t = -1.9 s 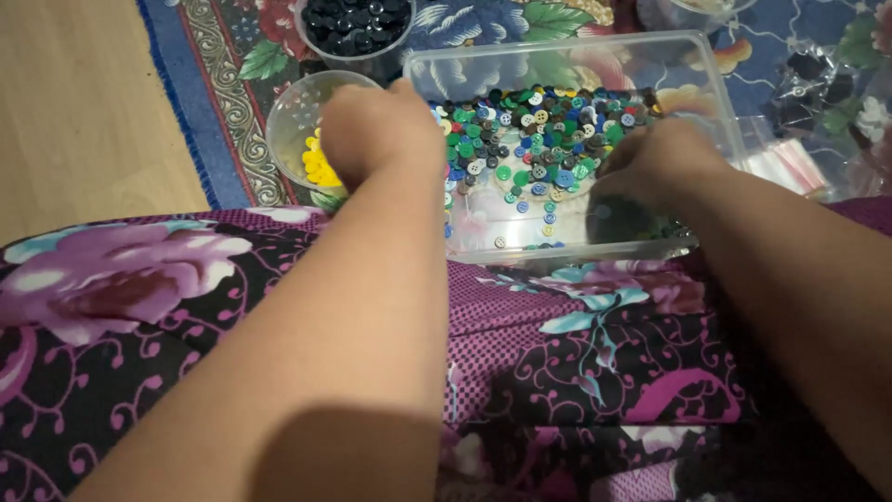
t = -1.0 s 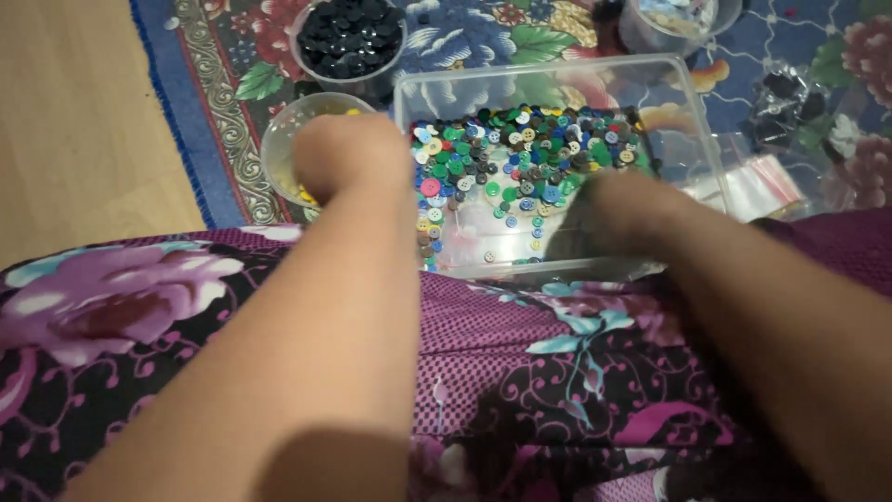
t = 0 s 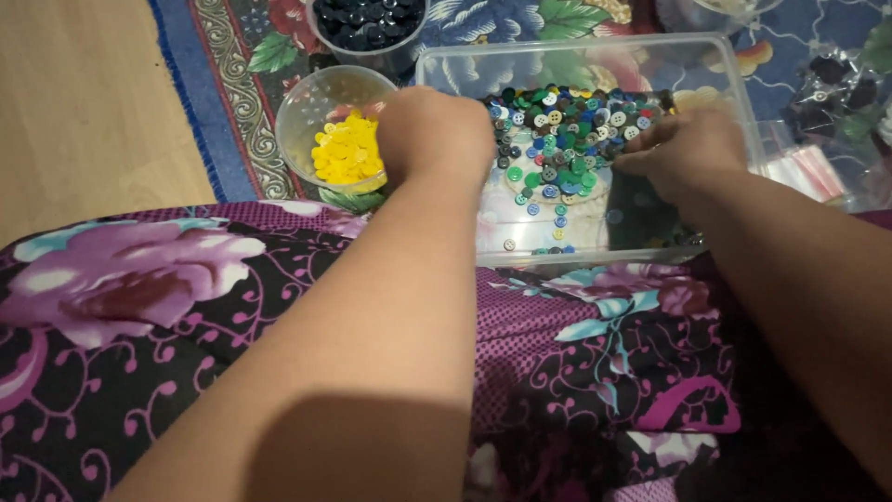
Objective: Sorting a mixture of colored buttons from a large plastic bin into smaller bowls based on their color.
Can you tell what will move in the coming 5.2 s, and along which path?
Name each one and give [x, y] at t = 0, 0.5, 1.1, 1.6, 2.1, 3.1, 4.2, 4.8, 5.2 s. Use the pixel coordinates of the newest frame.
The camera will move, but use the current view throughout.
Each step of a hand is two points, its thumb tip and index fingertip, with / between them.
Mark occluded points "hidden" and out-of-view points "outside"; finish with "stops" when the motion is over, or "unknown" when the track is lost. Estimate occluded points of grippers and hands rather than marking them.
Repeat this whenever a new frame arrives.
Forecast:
left hand: [449, 113]/[435, 121] [493, 140]/[475, 154] [512, 167]/[517, 175] [506, 145]/[498, 159] [399, 116]/[378, 137] [513, 221]/[510, 222] [511, 168]/[506, 172] [417, 95]/[400, 118] [431, 99]/[409, 118]
right hand: [625, 168]/[631, 161] [638, 158]/[643, 161] [612, 150]/[616, 147] [544, 167]/[542, 185] [638, 180]/[623, 175] [665, 164]/[667, 154] [642, 129]/[640, 109] [458, 193]/[442, 194] [468, 189]/[449, 186]

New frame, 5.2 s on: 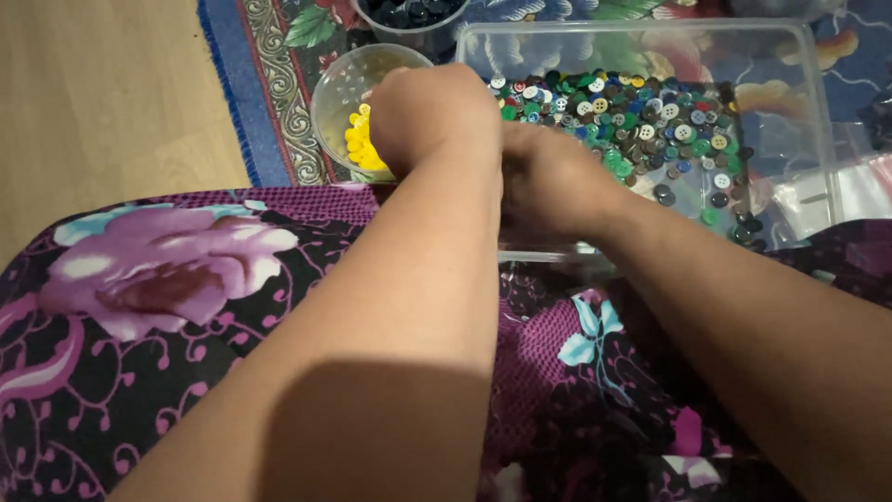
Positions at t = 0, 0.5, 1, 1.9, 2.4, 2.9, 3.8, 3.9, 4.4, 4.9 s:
left hand: [458, 87]/[434, 107] [568, 171]/[551, 168] [641, 281]/[586, 291] [509, 210]/[486, 215] [615, 270]/[563, 261] [604, 229]/[547, 225] [549, 154]/[543, 148] [555, 155]/[548, 150] [562, 183]/[546, 171] [570, 180]/[555, 171]
right hand: [493, 181]/[474, 178] [515, 183]/[502, 116] [655, 129]/[635, 105] [579, 160]/[568, 111] [668, 117]/[665, 108] [645, 104]/[631, 74] [563, 64]/[587, 72] [568, 63]/[591, 76] [584, 109]/[598, 115] [589, 51]/[601, 73]

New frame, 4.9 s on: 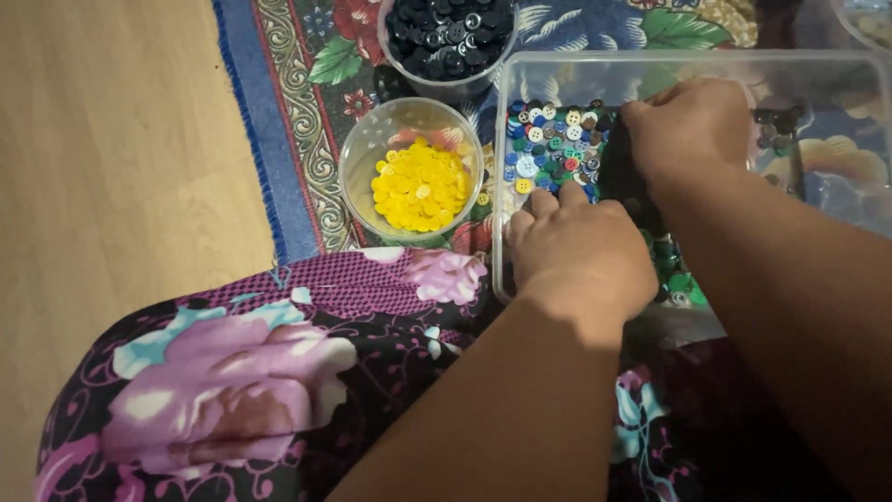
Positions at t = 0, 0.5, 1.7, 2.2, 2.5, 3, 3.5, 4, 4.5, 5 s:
left hand: [615, 256]/[596, 240] [587, 219]/[573, 226] [594, 234]/[595, 246] [594, 202]/[602, 204] [589, 214]/[603, 207] [448, 189]/[430, 193] [504, 170]/[506, 172] [590, 243]/[592, 246] [596, 230]/[592, 241] [457, 165]/[448, 177]
right hand: [635, 110]/[647, 132] [617, 188]/[615, 200] [704, 223]/[723, 221] [666, 192]/[656, 192] [619, 219]/[630, 228] [682, 248]/[686, 236] [678, 242]/[678, 227] [635, 213]/[645, 223] [637, 213]/[630, 218] [650, 240]/[644, 226]

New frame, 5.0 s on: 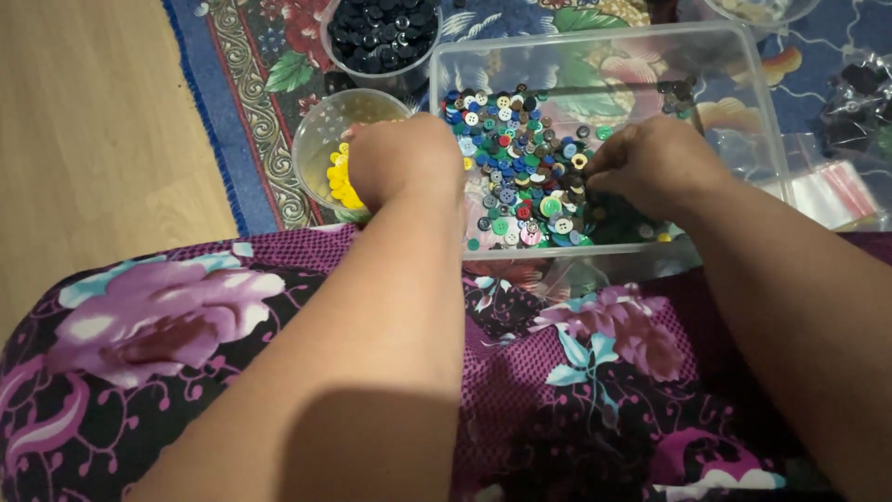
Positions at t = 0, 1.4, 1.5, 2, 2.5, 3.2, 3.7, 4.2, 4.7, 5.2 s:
left hand: [412, 124]/[408, 140] [475, 110]/[474, 124] [478, 120]/[478, 131] [492, 115]/[494, 135] [553, 205]/[549, 210] [528, 220]/[527, 218] [537, 198]/[528, 195] [552, 221]/[551, 221] [536, 189]/[523, 199] [544, 240]/[541, 244]
right hand: [601, 188]/[596, 177] [512, 174]/[486, 147] [533, 153]/[532, 150] [505, 171]/[487, 103] [653, 188]/[643, 179] [602, 218]/[579, 219] [623, 148]/[632, 169] [627, 182]/[598, 169] [650, 194]/[664, 153] [613, 218]/[597, 225]

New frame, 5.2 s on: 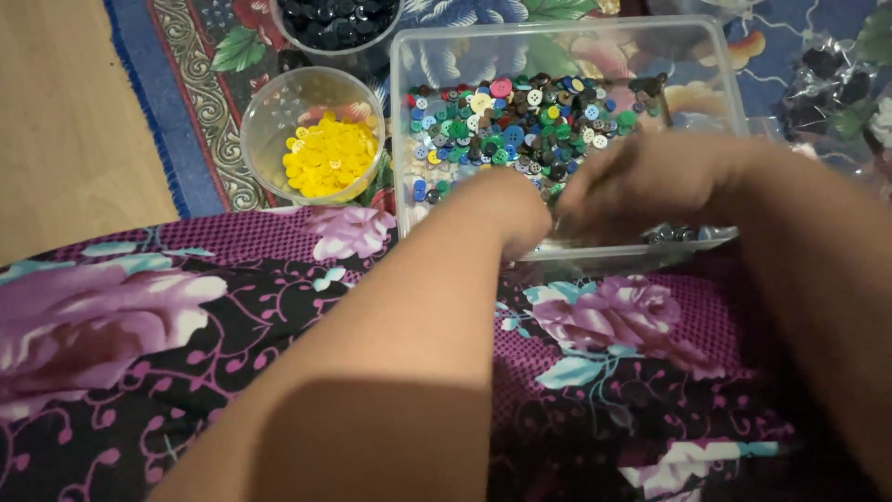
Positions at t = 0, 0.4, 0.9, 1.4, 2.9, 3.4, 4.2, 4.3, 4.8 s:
small clear round bowl with lavender buttons: outside outside outside outside outside outside [733, 31] [736, 38] [737, 55]
small bag of beige buttons: hidden hidden hidden hidden outside outside [740, 21] [744, 24] [767, 38]
left hand: [510, 238]/[508, 242] [516, 201]/[509, 214] [521, 219]/[517, 202] [518, 204]/[525, 184] [520, 128]/[533, 122] [606, 117]/[595, 111] [671, 104]/[656, 123] [670, 101]/[670, 136] [683, 107]/[672, 123]
right hand: [580, 216]/[565, 223] [559, 184]/[534, 173] [615, 138]/[588, 108] [548, 165]/[530, 158] [601, 114]/[592, 113] [641, 24]/[671, 47] [710, 91]/[741, 36] [707, 100]/[739, 40] [799, 42]/[799, 43]

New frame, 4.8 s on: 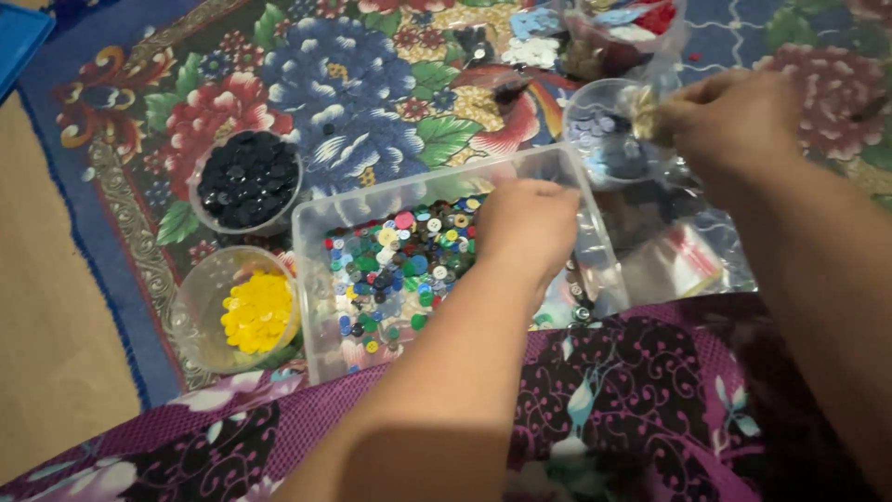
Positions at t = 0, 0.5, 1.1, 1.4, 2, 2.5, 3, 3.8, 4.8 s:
small bag of beige buttons: [647, 113] [771, 184] stops
small bag of light blue buttons: [619, 160] [619, 160] [631, 139] [659, 133] [671, 138] [682, 143] hidden hidden hidden
left hand: [572, 198]/[572, 208] [572, 203]/[577, 216] [567, 200]/[571, 219] [567, 209]/[566, 229] [498, 265]/[501, 274] [491, 261]/[495, 273] [458, 285]/[471, 289] [456, 361]/[451, 321] [435, 267]/[433, 269]
right hand: [669, 118]/[671, 117] [644, 139]/[658, 136] [652, 146]/[658, 139] [676, 144]/[672, 130] [669, 140]/[670, 131] [557, 158]/[585, 166] [693, 120]/[702, 155] [541, 260]/[492, 209] [531, 261]/[509, 265]

